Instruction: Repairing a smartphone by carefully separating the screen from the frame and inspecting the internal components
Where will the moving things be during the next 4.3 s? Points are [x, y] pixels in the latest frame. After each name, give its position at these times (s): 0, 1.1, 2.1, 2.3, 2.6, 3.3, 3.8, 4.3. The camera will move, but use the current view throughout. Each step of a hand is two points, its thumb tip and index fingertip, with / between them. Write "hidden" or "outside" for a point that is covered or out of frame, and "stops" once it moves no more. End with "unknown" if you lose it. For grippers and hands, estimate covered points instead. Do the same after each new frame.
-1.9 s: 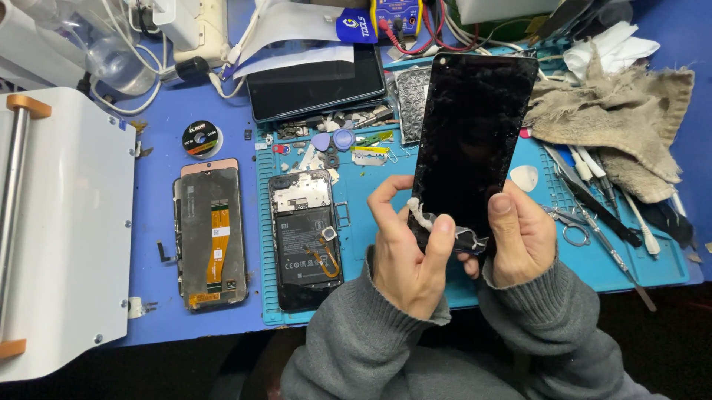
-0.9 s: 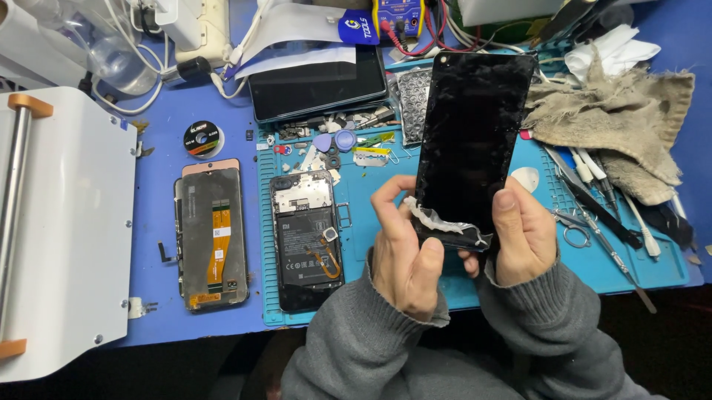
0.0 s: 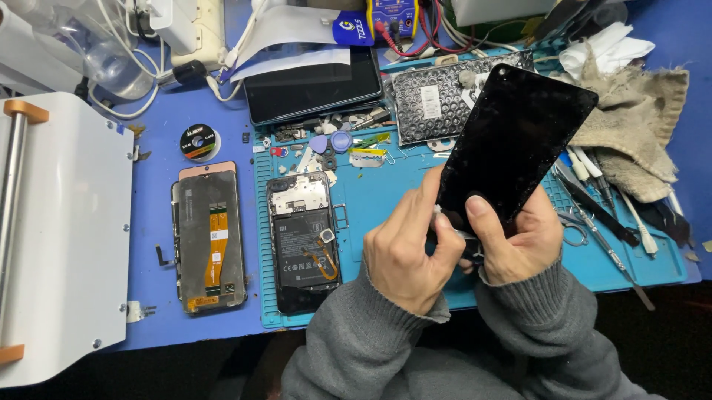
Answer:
black smartphone display panel: [512, 150] [501, 151] [505, 149] [517, 144] [509, 148] [515, 147] [510, 148] [497, 157]
left hand: [441, 216]/[441, 166] [415, 220]/[444, 200] [428, 204]/[434, 186] [415, 215]/[442, 189] [435, 206]/[451, 196] [431, 219]/[450, 184] [428, 219]/[445, 225] [444, 223]/[441, 238]
right hand: [472, 200]/[482, 190] [487, 191]/[497, 187] [477, 199]/[491, 187] [485, 195]/[502, 175] [492, 191]/[513, 158] [489, 193]/[514, 155] [484, 198]/[500, 174] [480, 197]/[496, 168]

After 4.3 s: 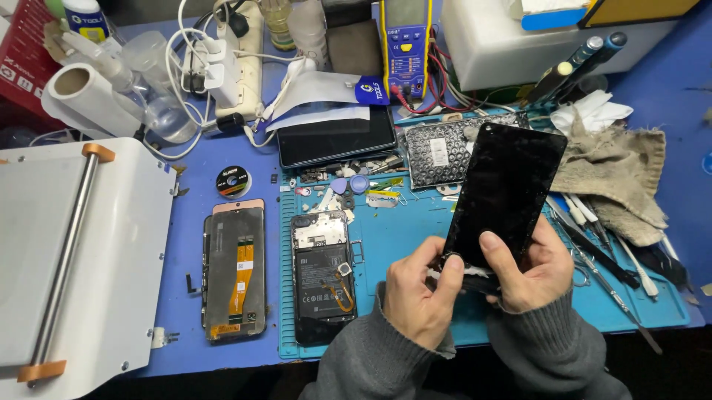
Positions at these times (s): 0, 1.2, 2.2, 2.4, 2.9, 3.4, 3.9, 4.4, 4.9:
black smartphone display panel: [502, 200] [488, 206] [472, 214] [476, 209] [471, 208] [476, 204] stops
white rolled adhesive strip: [472, 270] [458, 276] [457, 282] [456, 276] [459, 279] [463, 279] [451, 281] [463, 279] [458, 279]
left hand: [456, 257]/[454, 271] [432, 262]/[451, 273] [441, 266]/[440, 285] [428, 266]/[448, 271] [442, 267]/[441, 275] [453, 265]/[449, 276] [425, 267]/[445, 276] [445, 262]/[445, 284] [425, 261]/[440, 288]
right hand: [488, 235]/[501, 210] [478, 241]/[489, 216] [468, 243]/[477, 225] [471, 233]/[478, 227] [469, 236]/[477, 225] [475, 239]/[485, 222] [477, 235]/[490, 224] [482, 234]/[500, 229] [479, 238]/[493, 231]

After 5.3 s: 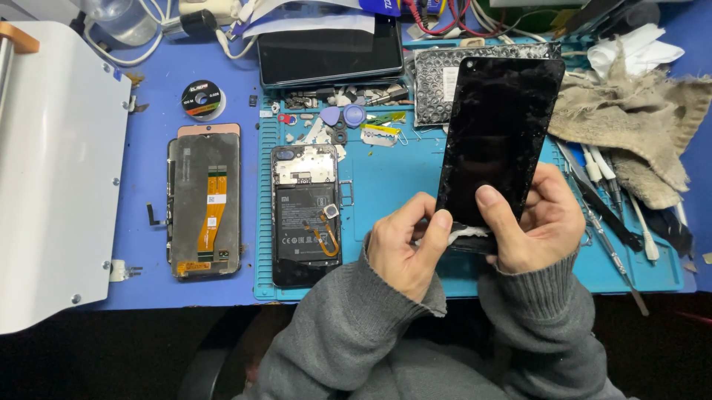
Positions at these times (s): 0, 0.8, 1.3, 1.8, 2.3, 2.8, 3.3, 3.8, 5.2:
black smartphone display panel: [495, 149] [487, 152] [486, 156] [488, 154] [495, 149] [493, 152] [495, 149] [501, 147] [510, 148]
left hand: [446, 215]/[433, 238] [445, 214]/[445, 237] [425, 210]/[438, 245] [446, 218]/[438, 236] [443, 206]/[433, 235] [451, 223]/[440, 231] [452, 214]/[444, 224] [419, 218]/[448, 212] [454, 223]/[464, 224]
right hand: [486, 190]/[507, 178] [490, 184]/[505, 179] [487, 181]/[496, 179] [491, 185]/[507, 179] [488, 188]/[513, 181] [491, 187]/[518, 183] [493, 186]/[519, 179] [497, 184]/[521, 180] [504, 186]/[537, 179]

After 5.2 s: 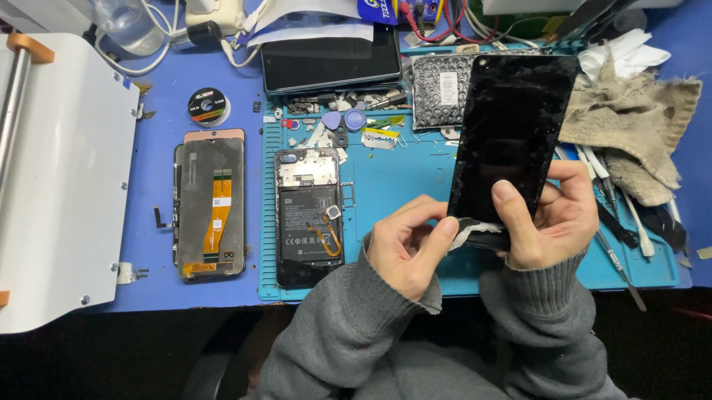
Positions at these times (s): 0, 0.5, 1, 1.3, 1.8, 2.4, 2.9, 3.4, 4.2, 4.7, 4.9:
black smartphone display panel: [506, 148] [479, 148] [438, 129] [457, 128] [459, 136] [457, 136] [456, 136] [461, 136] [449, 137] [451, 135] [458, 137]
white rolled adhesive strip: [467, 230] [457, 228] [442, 211] [448, 216] [436, 225] [443, 236] [453, 248] [454, 248] [443, 230] [447, 238] [445, 236]
left hand: [453, 220]/[463, 221] [442, 207]/[446, 218] [414, 197]/[431, 203] [433, 204]/[434, 195] [421, 202]/[425, 188] [418, 199]/[429, 192] [412, 196]/[425, 190] [421, 201]/[427, 191] [402, 197]/[415, 190] [406, 198]/[418, 187] [409, 196]/[420, 186]
right hand: [501, 184]/[533, 178] [518, 178]/[509, 171] [479, 194]/[459, 193] [476, 204]/[468, 185] [458, 220]/[451, 167] [459, 223]/[452, 176] [451, 225]/[445, 170] [448, 215]/[450, 203] [461, 217]/[433, 197] [460, 211]/[438, 199] [466, 228]/[442, 205]

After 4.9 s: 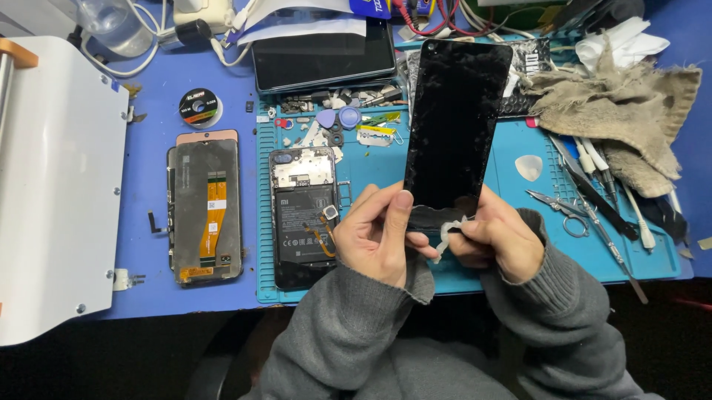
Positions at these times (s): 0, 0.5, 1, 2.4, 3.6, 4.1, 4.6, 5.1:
black smartphone display panel: [454, 134] [429, 123] [434, 124] [392, 120] [368, 119] [395, 123] [431, 128] [388, 162]
white rolled adhesive strip: [444, 234] [443, 224] [448, 227] [467, 221] hidden [472, 179] stops
left hand: [406, 196]/[417, 185] [398, 199]/[402, 183] [405, 198]/[405, 182] [371, 201]/[379, 183] [354, 204]/[365, 189] [380, 202]/[382, 190] [349, 216]/[400, 188] [338, 177]/[445, 176]
right hand: [464, 226]/[440, 203] [458, 200]/[439, 176] [464, 198]/[442, 177] [463, 227]/[453, 197] [459, 189]/[446, 171] [488, 174]/[492, 173] [484, 185]/[468, 207] [463, 205]/[455, 238]

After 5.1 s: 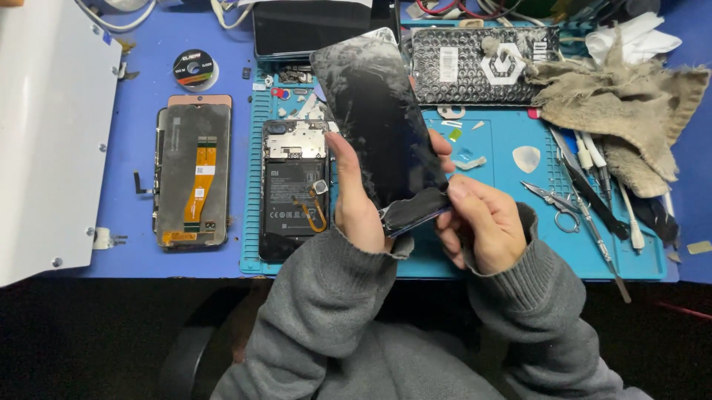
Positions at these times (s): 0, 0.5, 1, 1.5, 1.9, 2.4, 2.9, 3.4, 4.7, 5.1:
black smartphone display panel: [382, 133] [394, 122] [390, 126] [376, 131] [373, 132] [363, 139] [364, 144] [353, 146] stops
left hand: [327, 139]/[438, 150] [348, 132]/[430, 95] [338, 141]/[422, 103] [325, 154]/[410, 107] [320, 158]/[402, 100] [316, 168]/[395, 109] [311, 172]/[390, 112] [318, 197]/[381, 121] [327, 215]/[387, 122] [326, 205]/[392, 115]
right hand: [455, 186]/[444, 220] [476, 179]/[438, 220] [459, 183]/[447, 198] [437, 187]/[441, 231] [442, 183]/[442, 231] [436, 187]/[437, 231] [439, 202]/[425, 233] [431, 192]/[436, 229] [432, 181]/[410, 146] [451, 181]/[415, 146]

